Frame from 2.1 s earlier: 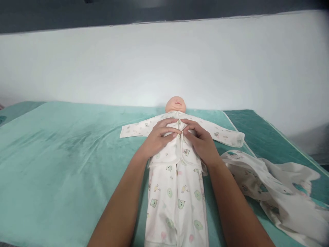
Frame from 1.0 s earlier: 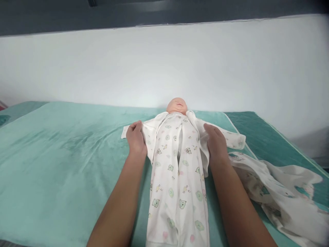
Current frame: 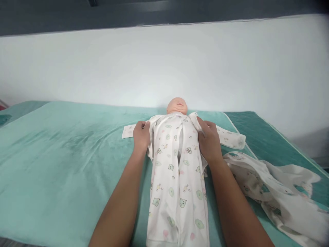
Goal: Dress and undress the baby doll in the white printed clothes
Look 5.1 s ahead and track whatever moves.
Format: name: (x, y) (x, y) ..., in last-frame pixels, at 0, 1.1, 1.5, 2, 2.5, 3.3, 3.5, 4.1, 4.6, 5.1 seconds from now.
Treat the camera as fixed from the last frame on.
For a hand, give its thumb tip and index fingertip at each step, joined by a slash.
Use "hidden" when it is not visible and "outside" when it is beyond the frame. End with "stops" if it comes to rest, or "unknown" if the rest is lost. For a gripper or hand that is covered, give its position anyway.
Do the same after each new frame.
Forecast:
baby doll: (177, 137) (177, 137) (177, 137) (176, 136) (177, 139) (184, 142) (183, 142) (180, 139) (177, 137) (173, 137)
white baby shirt with pastel print: (153, 134) (206, 153) (206, 152) (149, 143) (149, 145) (153, 146) (153, 147) (150, 147) (210, 146) (209, 144)
left hand: (148, 123)/(149, 128) (157, 125)/(162, 119) (150, 122)/(155, 117) (145, 124)/(148, 120) (144, 123)/(147, 120) (144, 128)/(147, 120) (149, 129)/(151, 125) (141, 133)/(146, 124) (201, 130)/(202, 130) (197, 131)/(201, 130)
right hand: (202, 132)/(197, 117) (199, 126)/(191, 118) (198, 121)/(196, 125) (162, 119)/(159, 116) (150, 129)/(153, 128) (156, 125)/(158, 122) (153, 128)/(153, 126) (204, 129)/(199, 122) (212, 126)/(210, 126) (215, 126)/(210, 128)

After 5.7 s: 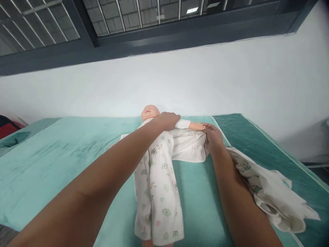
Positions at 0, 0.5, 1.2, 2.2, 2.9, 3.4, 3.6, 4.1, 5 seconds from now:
white baby pants with pastel print: (157, 184) (157, 184) (158, 176) (158, 180) (160, 192) (159, 194) (159, 198) (159, 191) (160, 177)
left hand: (172, 127)/(176, 124) (181, 132)/(181, 128) (157, 129)/(155, 126) (157, 133)/(154, 135) (149, 151)/(147, 154) (143, 163)/(142, 160) (145, 162)/(141, 163) (146, 155)/(145, 149) (150, 147)/(146, 154)
right hand: (201, 129)/(202, 125) (192, 127)/(189, 122) (165, 135)/(166, 127) (182, 133)/(179, 141) (170, 149)/(177, 153) (171, 150)/(179, 155) (171, 157)/(181, 164) (169, 160)/(174, 160) (172, 145)/(174, 149)

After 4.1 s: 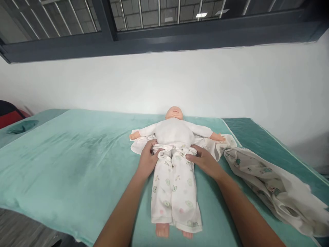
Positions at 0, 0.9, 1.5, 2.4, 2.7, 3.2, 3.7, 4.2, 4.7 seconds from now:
white baby pants with pastel print: (175, 185) (176, 172) (176, 176) (176, 176) (177, 179) (176, 181) (178, 186) outside hidden
left hand: (162, 149)/(160, 144) (165, 142)/(161, 148) (166, 151)/(159, 158) (164, 159)/(161, 166) (170, 172)/(163, 172) (167, 170)/(163, 172) (174, 220)/(164, 195) unknown
right hand: (186, 155)/(188, 156) (187, 142)/(188, 146) (186, 153)/(194, 161) (186, 155)/(192, 162) (187, 153)/(196, 162) (186, 186)/(188, 180) (182, 211)/(188, 188) unknown

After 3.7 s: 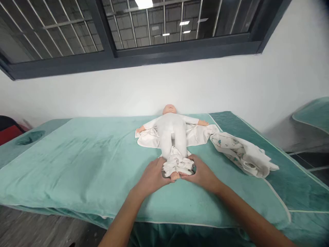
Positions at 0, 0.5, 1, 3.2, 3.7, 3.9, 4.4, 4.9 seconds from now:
baby doll: (172, 126) (172, 126) (172, 126) (146, 125) (120, 130) stops
white baby shirt with pastel print: (194, 134) (194, 134) (194, 134) (194, 134) (194, 134) (194, 134) (176, 138) (178, 138)
white baby pants with pastel print: (178, 165) (189, 191) (193, 213) (151, 164) (151, 164) (151, 164) (149, 161) (158, 158)
left hand: (176, 180)/(168, 168) (163, 198)/(155, 188) unknown
right hand: (181, 175)/(185, 162) (233, 222)/(215, 196) unknown

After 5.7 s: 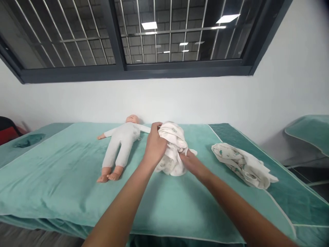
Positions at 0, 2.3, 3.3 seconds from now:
white baby shirt with teal print: (250, 168) (250, 168) (220, 152)
white baby pants with teal print: (232, 158) (232, 158) (200, 141)
left hand: (165, 136)/(166, 126) (141, 191)/(137, 184) (196, 139)/(194, 133)
right hand: (176, 151)/(174, 145) (217, 156)/(214, 150) (201, 139)/(198, 137)

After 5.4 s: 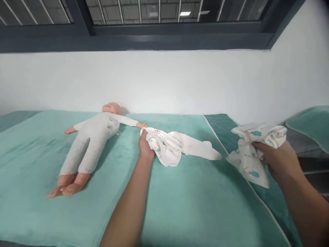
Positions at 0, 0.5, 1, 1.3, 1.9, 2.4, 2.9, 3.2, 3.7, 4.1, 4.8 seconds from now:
white baby shirt with teal print: (174, 145) (175, 147) (174, 152) (171, 172) hidden outside (162, 230) (166, 193) (162, 176) (163, 173) (163, 163)
white baby pants with teal print: hidden (247, 164) (255, 181) (289, 226) stops
left hand: (145, 129)/(150, 128) (150, 131)/(149, 129) (154, 129)/(151, 128) (173, 125)/(171, 124) (103, 133)/(131, 126) (96, 151)/(119, 140) (109, 163)/(118, 158) (122, 150)/(126, 149) (150, 157)/(148, 149) (154, 149)/(142, 136) (157, 140)/(148, 132)

